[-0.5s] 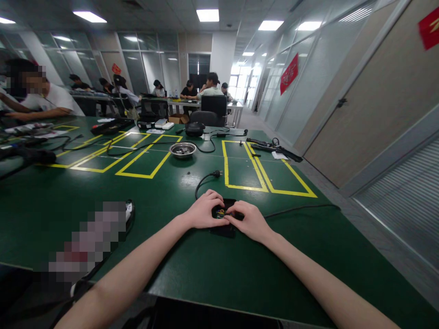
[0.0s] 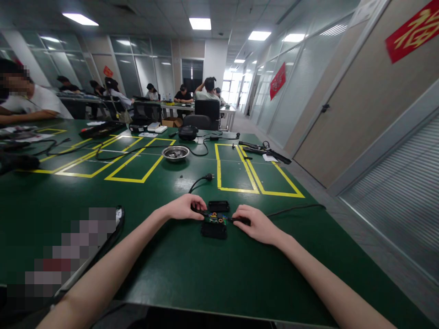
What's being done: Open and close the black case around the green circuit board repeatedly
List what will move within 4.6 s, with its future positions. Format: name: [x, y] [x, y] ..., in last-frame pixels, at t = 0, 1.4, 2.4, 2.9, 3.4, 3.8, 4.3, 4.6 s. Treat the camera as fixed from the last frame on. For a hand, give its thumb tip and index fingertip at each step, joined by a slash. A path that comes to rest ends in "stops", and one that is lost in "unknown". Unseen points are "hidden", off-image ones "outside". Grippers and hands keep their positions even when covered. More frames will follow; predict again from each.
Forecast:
green circuit board with power cord: [217, 218] [214, 218] [215, 224] [213, 230] [213, 228] stops
left hand: [203, 219]/[206, 212] [200, 221]/[206, 209] [200, 225]/[195, 225] [197, 234]/[193, 233] [204, 228]/[199, 231] [204, 209]/[201, 214] [205, 210]/[203, 209] [205, 212]/[201, 214]
right hand: [234, 222]/[233, 223] [224, 230]/[221, 209] [234, 224]/[235, 230] [231, 230]/[232, 236] [224, 227]/[224, 232] [228, 212]/[228, 216] stops

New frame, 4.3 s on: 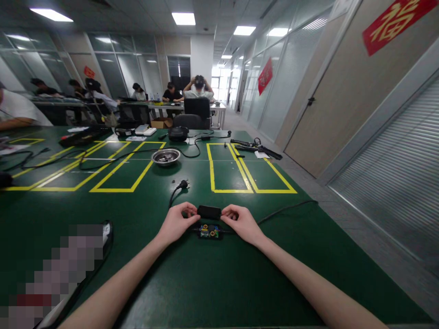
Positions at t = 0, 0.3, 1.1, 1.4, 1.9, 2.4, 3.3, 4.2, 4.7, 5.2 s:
black case bottom half: [209, 236] [209, 236] [209, 236] [209, 236] [210, 235] [212, 235] [210, 237] [211, 235] [206, 235] [259, 169]
black case lid: [209, 212] [209, 216] [209, 224] [210, 226] [210, 229] [212, 230] [210, 232] [212, 231] [208, 229] [264, 168]
left hand: [199, 216]/[198, 214] [199, 218]/[196, 220] [199, 225]/[197, 228] [195, 226]/[197, 229] [200, 227]/[200, 226] [206, 228]/[205, 229] [210, 245]/[210, 235] [210, 223]/[207, 230] [198, 209]/[197, 218] [203, 217]/[198, 227]
right hand: [221, 217]/[220, 217] [222, 218]/[221, 218] [223, 225]/[221, 227] [224, 226]/[220, 228] [222, 230]/[218, 223] [218, 235]/[215, 229] [217, 244]/[214, 237] [212, 248]/[216, 235] [214, 239]/[217, 235] [267, 170]/[268, 176]

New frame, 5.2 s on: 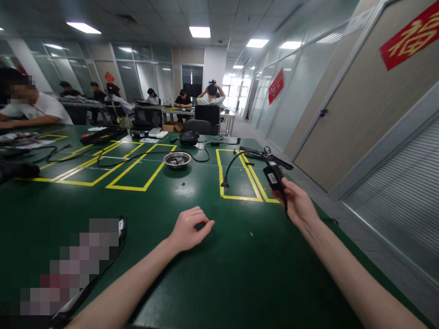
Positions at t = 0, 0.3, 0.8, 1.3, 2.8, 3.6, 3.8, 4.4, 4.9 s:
green circuit board with power cord: hidden hidden hidden hidden [287, 189] [287, 189] [287, 189] [290, 185] [251, 182]
black case bottom half: [274, 177] [294, 174] [278, 189] [280, 188] [283, 189] [281, 191] [280, 192] [281, 186] [244, 187]
black case lid: [276, 176] [294, 176] [278, 191] [280, 190] hidden hidden hidden hidden [256, 178]
left hand: [212, 221]/[207, 231] [214, 226]/[209, 233] stops
right hand: [279, 179]/[280, 185] [292, 178]/[298, 179] [276, 192]/[280, 193] [281, 191]/[282, 188] [279, 189]/[284, 188] [283, 190]/[288, 191] [283, 191]/[286, 193] [285, 187]/[287, 189] [248, 186]/[249, 188]

